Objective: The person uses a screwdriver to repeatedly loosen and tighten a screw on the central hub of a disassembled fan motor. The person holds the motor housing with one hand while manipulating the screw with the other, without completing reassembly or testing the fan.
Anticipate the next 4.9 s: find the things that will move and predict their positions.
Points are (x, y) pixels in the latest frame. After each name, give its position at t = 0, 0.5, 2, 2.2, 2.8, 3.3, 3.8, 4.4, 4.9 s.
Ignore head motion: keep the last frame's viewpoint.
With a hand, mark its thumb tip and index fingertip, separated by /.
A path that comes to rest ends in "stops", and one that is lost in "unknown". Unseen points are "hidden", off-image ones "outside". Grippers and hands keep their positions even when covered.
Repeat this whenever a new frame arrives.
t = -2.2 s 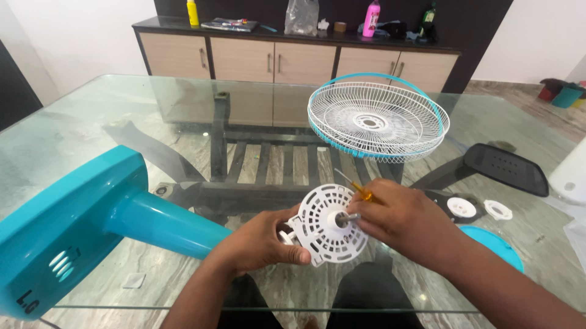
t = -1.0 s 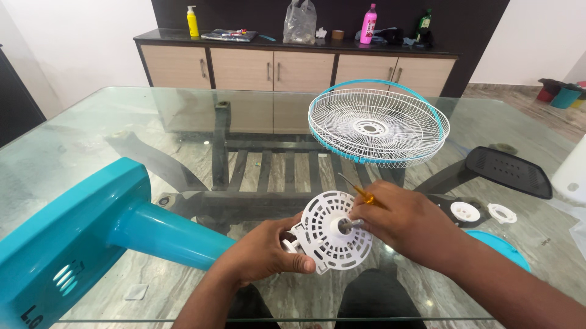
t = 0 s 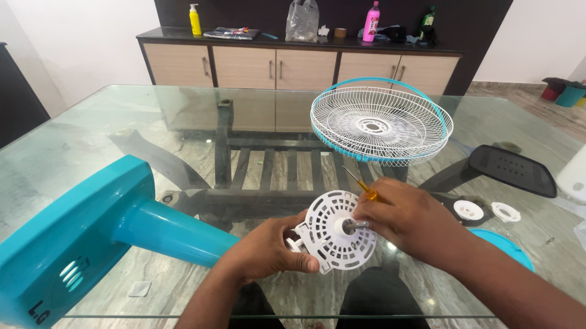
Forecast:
yellow-handled screwdriver: (370, 192) (368, 192) (375, 196) (376, 196) (384, 204) (409, 211) (397, 274) (404, 271) (394, 263)
left hand: (319, 270)/(323, 224) (320, 270)/(322, 225) (324, 275)/(311, 213) (325, 276)/(314, 213) (325, 281)/(305, 205) (323, 287)/(309, 202) stops
right hand: (363, 230)/(360, 216) (366, 233)/(360, 214) (364, 233)/(364, 219) (365, 233)/(362, 218) (366, 238)/(366, 225) (397, 238)/(381, 216) (396, 280)/(396, 261) (395, 275)/(400, 260) (393, 268)/(398, 259)

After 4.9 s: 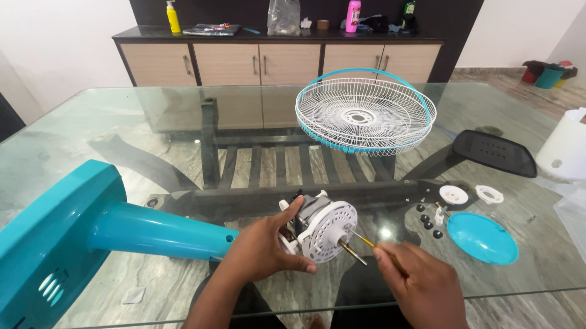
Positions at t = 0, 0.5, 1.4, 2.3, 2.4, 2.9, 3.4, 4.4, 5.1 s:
right hand: (377, 254)/(382, 245) (378, 257)/(385, 249) (382, 232)/(392, 241) (377, 242)/(383, 238) (373, 246)/(383, 237) (377, 252)/(381, 245) (379, 258)/(383, 244) (377, 238)/(374, 252) (368, 242)/(377, 244)

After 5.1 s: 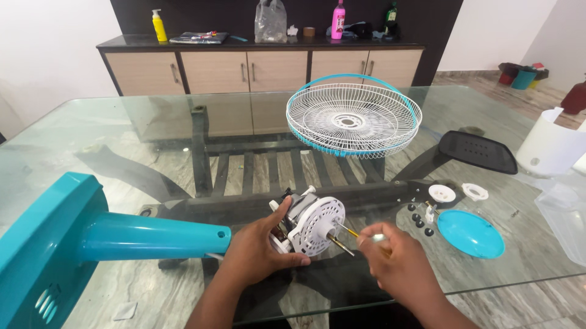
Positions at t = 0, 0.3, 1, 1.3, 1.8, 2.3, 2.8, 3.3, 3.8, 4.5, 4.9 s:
yellow-handled screwdriver: (370, 243) (366, 244) (367, 242) (369, 238) (369, 247) (369, 243) (362, 236) (367, 237) (360, 236) (351, 235) (352, 230)
right hand: (359, 241)/(368, 243) (359, 247)/(361, 235) (361, 251)/(366, 237) (362, 237)/(365, 239) (359, 250)/(367, 239) (361, 247)/(374, 236) (361, 238)/(366, 240) (361, 237)/(371, 233) (366, 248)/(363, 231) (355, 251)/(356, 237) (359, 229)/(354, 232)

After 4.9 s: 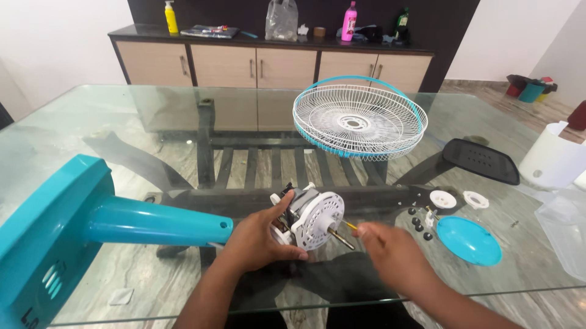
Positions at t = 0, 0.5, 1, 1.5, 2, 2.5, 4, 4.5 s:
fan motor with white perforated cover: (313, 219) (313, 220) (313, 220) (314, 219) (318, 221) (328, 224) (307, 221) (305, 222)
yellow-handled screwdriver: (356, 229) (360, 227) (358, 229) (359, 229) (397, 231) (392, 233) stops
left hand: (304, 264)/(288, 192) (305, 266)/(288, 188) (294, 258)/(292, 190) (295, 259)/(291, 190) (296, 259)/(292, 191) (304, 207)/(311, 203) (293, 212)/(295, 206) (296, 212)/(287, 220)
right hand: (363, 229)/(358, 233) (361, 238)/(368, 231) (358, 233)/(374, 240) (363, 225)/(362, 245) (399, 237)/(400, 228) (461, 241)/(458, 236) (517, 229)/(521, 231) (513, 225)/(517, 231)

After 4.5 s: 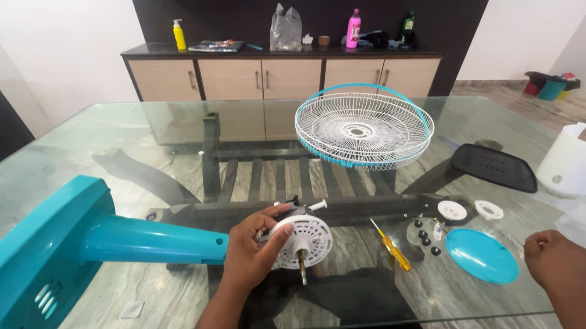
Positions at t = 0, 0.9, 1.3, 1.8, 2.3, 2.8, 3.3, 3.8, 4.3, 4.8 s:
left hand: (290, 227)/(281, 235) (280, 241)/(257, 229) (254, 268)/(256, 227) (257, 261)/(264, 214) (264, 264)/(269, 219) stops
right hand: (528, 236)/(533, 242) (525, 216)/(521, 223) (347, 194)/(331, 207) (294, 199)/(285, 216) (292, 200)/(287, 216) (276, 212)/(282, 220) (284, 207)/(284, 223) (278, 212)/(284, 224) (274, 214)/(283, 223) (309, 193)/(304, 202)

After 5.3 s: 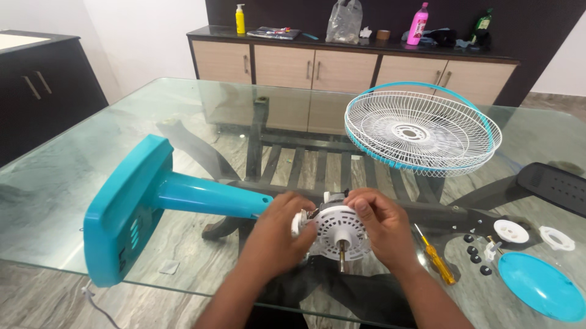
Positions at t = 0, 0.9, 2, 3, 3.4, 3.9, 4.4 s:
fan motor with white perforated cover: (339, 230) (353, 227) (353, 232) (363, 230) (362, 229) stops
left hand: (311, 230)/(310, 211) (341, 223)/(340, 214) (347, 215)/(331, 214) (351, 219)/(341, 219) (352, 224)/(342, 222) stops
right hand: (358, 202)/(349, 208) (339, 178)/(335, 190) (345, 182)/(337, 196) (389, 234)/(388, 217) (371, 242)/(374, 234) (369, 235)/(369, 227) (371, 234)/(373, 227)

